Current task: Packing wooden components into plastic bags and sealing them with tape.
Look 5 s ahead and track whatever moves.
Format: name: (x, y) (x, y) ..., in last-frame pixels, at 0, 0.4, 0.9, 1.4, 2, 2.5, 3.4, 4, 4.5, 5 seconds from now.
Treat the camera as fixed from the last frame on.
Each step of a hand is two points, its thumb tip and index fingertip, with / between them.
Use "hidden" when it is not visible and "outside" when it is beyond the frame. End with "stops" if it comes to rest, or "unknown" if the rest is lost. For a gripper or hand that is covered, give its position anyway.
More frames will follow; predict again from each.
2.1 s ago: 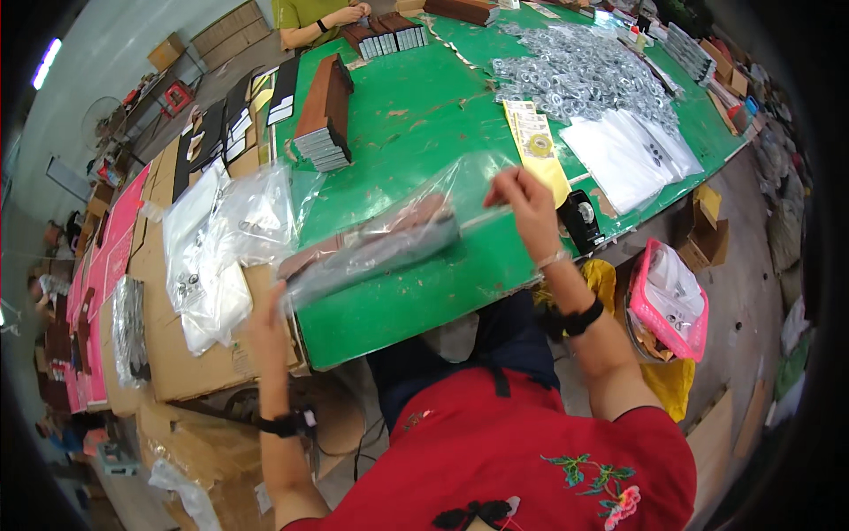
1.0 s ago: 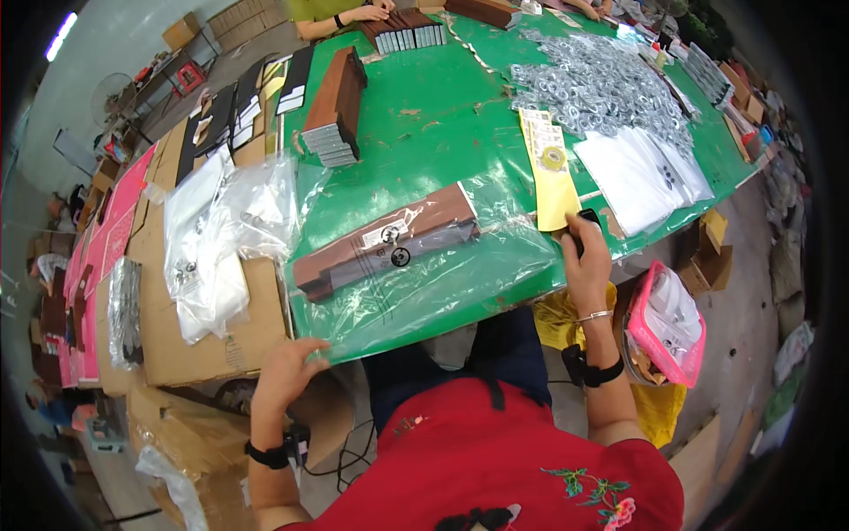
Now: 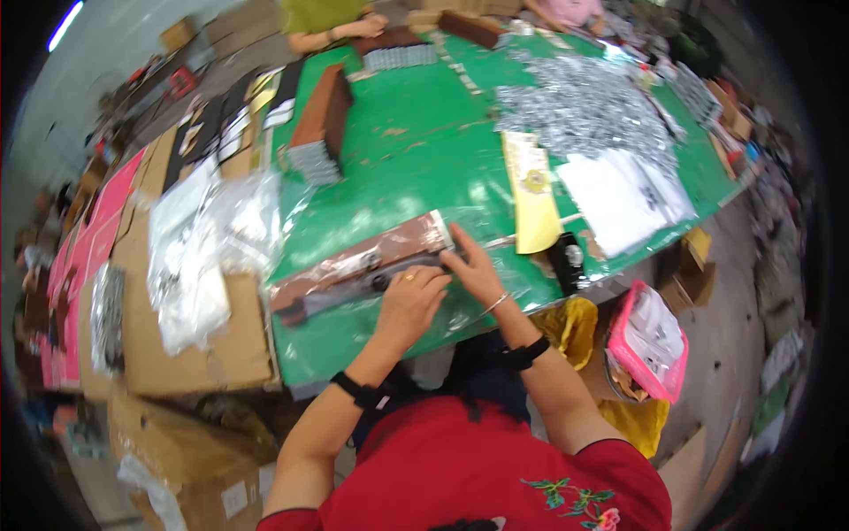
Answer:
small packet of metal washers: hidden hidden hidden (585, 152) (633, 160) (543, 261) (492, 262) (347, 329) stops
left hand: (443, 301)/(449, 279) (450, 294)/(463, 263) (438, 305)/(461, 278) (431, 313)/(454, 289) (448, 305)/(460, 276) (463, 264)/(480, 248) (465, 259)/(461, 255) (491, 282)/(495, 272) (430, 287)/(436, 274) (438, 305)/(445, 294)
right hand: (442, 256)/(451, 224) (530, 264)/(526, 242) (581, 187)/(587, 167) (570, 163)/(575, 154) (623, 167)/(616, 168) (541, 272)/(536, 260) (495, 258)/(494, 259) (481, 251)/(463, 248) (496, 245)/(501, 220) (447, 258)/(401, 222)

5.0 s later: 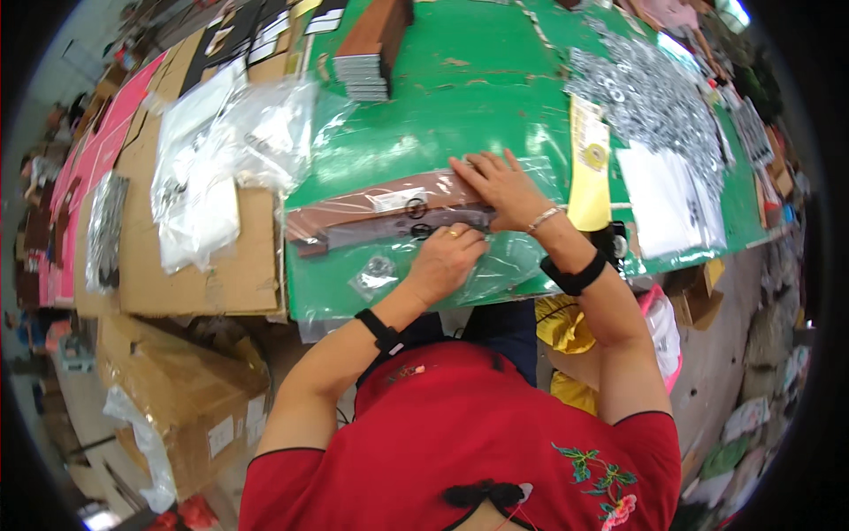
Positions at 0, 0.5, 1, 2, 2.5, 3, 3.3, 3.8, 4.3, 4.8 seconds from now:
left hand: (472, 258)/(483, 248) (407, 253)/(416, 207) (303, 259)/(311, 190) (484, 255)/(507, 229) (484, 252)/(510, 227) (487, 251)/(503, 226) (489, 213)/(495, 193) (486, 213)/(491, 178) (467, 177)/(458, 138) (466, 178)/(475, 169)
right hand: (490, 210)/(452, 162) (497, 212)/(458, 164) (493, 214)/(458, 167) (521, 174)/(531, 163) (513, 159)/(519, 158) (496, 167)/(501, 169) (499, 166)/(503, 169) (492, 167)/(492, 167) (462, 189)/(463, 179) (454, 227)/(460, 197)

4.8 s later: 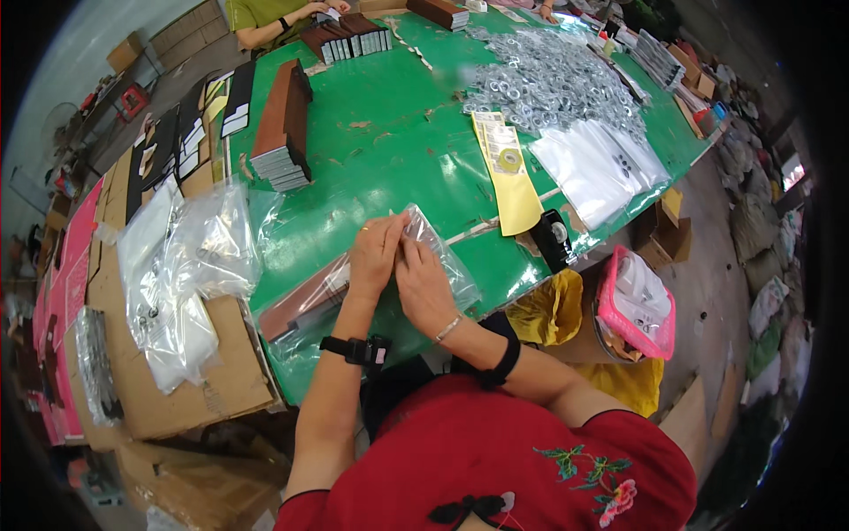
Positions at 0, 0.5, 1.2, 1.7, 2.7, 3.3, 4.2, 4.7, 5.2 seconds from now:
brown wooden slats in a clear plastic bag: (340, 279) (344, 277) (344, 279) (348, 283) (351, 295) (349, 291) (352, 301) (363, 296) (358, 290)
left hand: (400, 228)/(407, 217) (415, 244)/(406, 218) (414, 255)/(408, 222) (413, 261)/(410, 230) (414, 272)/(412, 229) (329, 393)/(305, 348) (255, 340)/(266, 325) (256, 299)/(267, 305) (282, 277)/(264, 254)
right hand: (406, 276)/(401, 247) (425, 265)/(422, 254) (451, 291)/(468, 276) (475, 278)/(458, 255) (432, 257)/(424, 247) (432, 250)/(420, 231) (439, 246)/(425, 227) (434, 252)/(429, 241) (428, 250)/(428, 242)

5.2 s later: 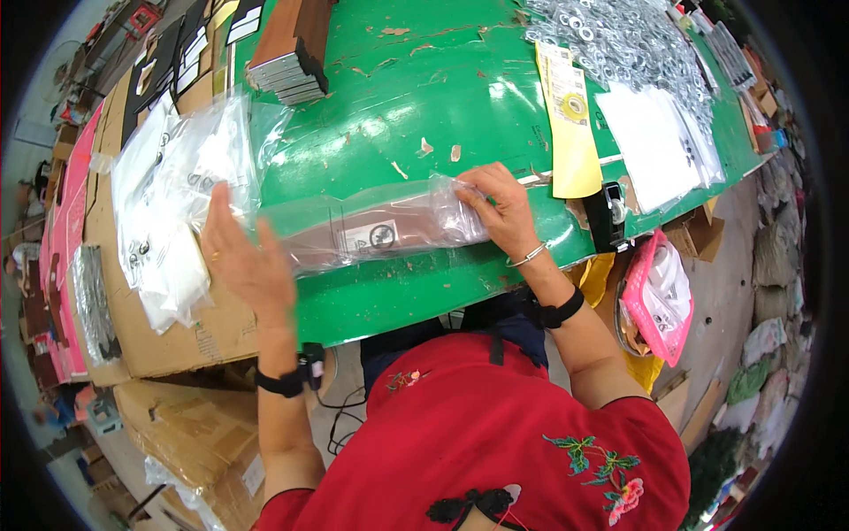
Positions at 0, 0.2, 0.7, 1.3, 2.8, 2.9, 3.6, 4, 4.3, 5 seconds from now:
brown wooden slats in a clear plastic bag: (371, 231) (358, 239) (363, 241) (365, 237) (395, 233) (396, 231) (419, 252) (524, 229) (547, 221) (554, 233)
strip of clear tape: hidden hidden hidden hidden hidden hidden hidden hidden (619, 240) (582, 237)
left hand: (279, 216)/(258, 187) (458, 223)/(450, 167) (443, 191)/(433, 192) (436, 178)/(421, 185) (464, 211)/(481, 201) (462, 212)/(481, 203) (460, 242)/(484, 209) (552, 235)/(582, 208) (577, 224)/(610, 202) (576, 245)/(610, 228)
right hand: (462, 194)/(464, 184) (463, 194)/(466, 186) (462, 197)/(469, 190) (448, 177)/(459, 176) (488, 198)/(487, 175) (488, 198)/(487, 175) (589, 234)/(613, 221) (589, 220)/(607, 210) (610, 247)/(621, 235) (583, 240)/(582, 245)

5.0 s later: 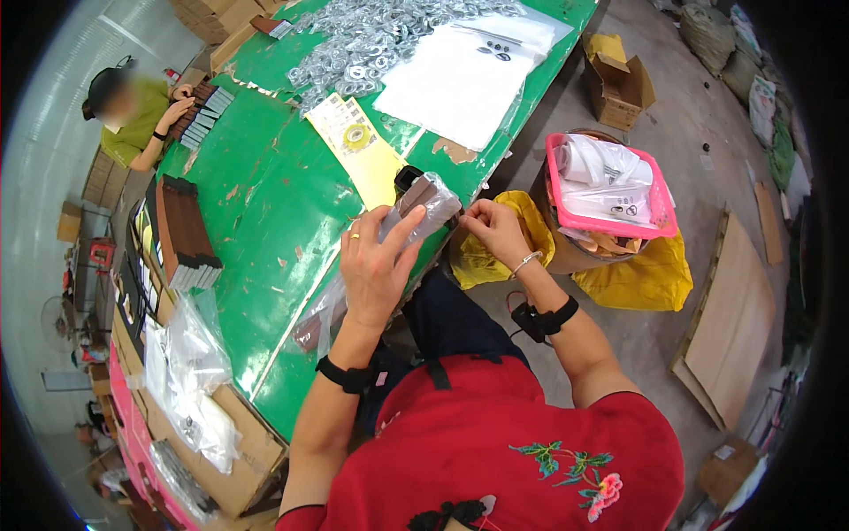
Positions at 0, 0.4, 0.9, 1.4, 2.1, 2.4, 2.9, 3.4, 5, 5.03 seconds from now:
brown wooden slats in a clear plastic bag: (374, 259) (373, 262) (375, 256) (333, 325) (344, 326) (343, 326) (346, 322) (347, 321) (339, 328) (339, 328)
strip of clear tape: (460, 218) (468, 218) (476, 236) (381, 239) (402, 256) (389, 239) (406, 238) (405, 241) hidden hidden
left hand: (415, 245)/(419, 211) (418, 241)/(423, 206) (417, 239)/(424, 207) (382, 283)/(398, 254) (387, 290)/(405, 263) (389, 288)/(404, 263) (392, 284)/(399, 263) stops
right hand: (460, 220)/(468, 223) (471, 221)/(472, 224) (477, 239)/(476, 243) (382, 224)/(384, 228) (407, 252)/(405, 254) (391, 232)/(390, 233) (409, 243)/(413, 243) (409, 241)/(410, 239) (378, 229)/(365, 230) (380, 230)/(367, 232)

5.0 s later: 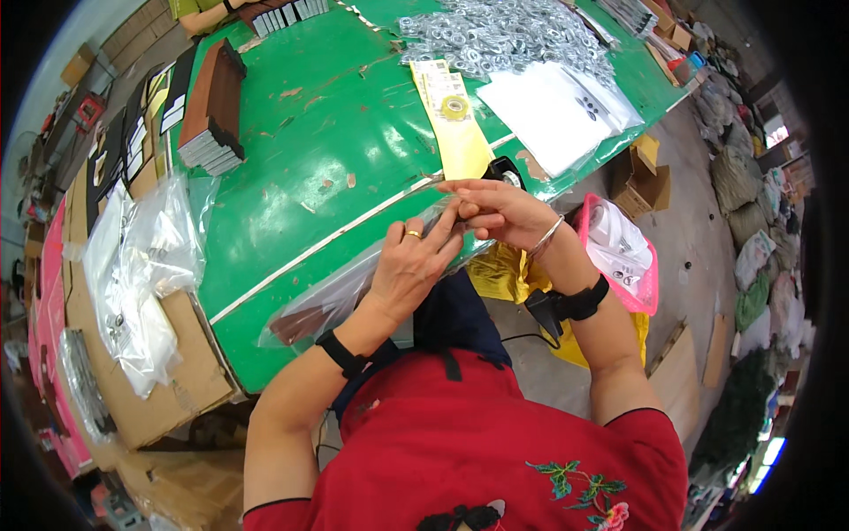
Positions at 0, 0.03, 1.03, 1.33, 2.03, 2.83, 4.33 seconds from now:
brown wooden slats in a clear plastic bag: (366, 275) (366, 275) (371, 269) (371, 268) (362, 255) (371, 238) (381, 237)
left hand: (439, 249)/(458, 228) (441, 249)/(457, 229) (435, 244)/(455, 222) (432, 239)/(452, 216) (420, 234)/(438, 207) (407, 236)/(419, 208) (400, 240)/(417, 210)
right hand: (463, 195)/(439, 191) (464, 197)/(441, 194) (477, 203)/(464, 179) (475, 221)/(469, 183) (457, 219)/(455, 186) (531, 210)/(528, 216) (525, 217)/(522, 221)

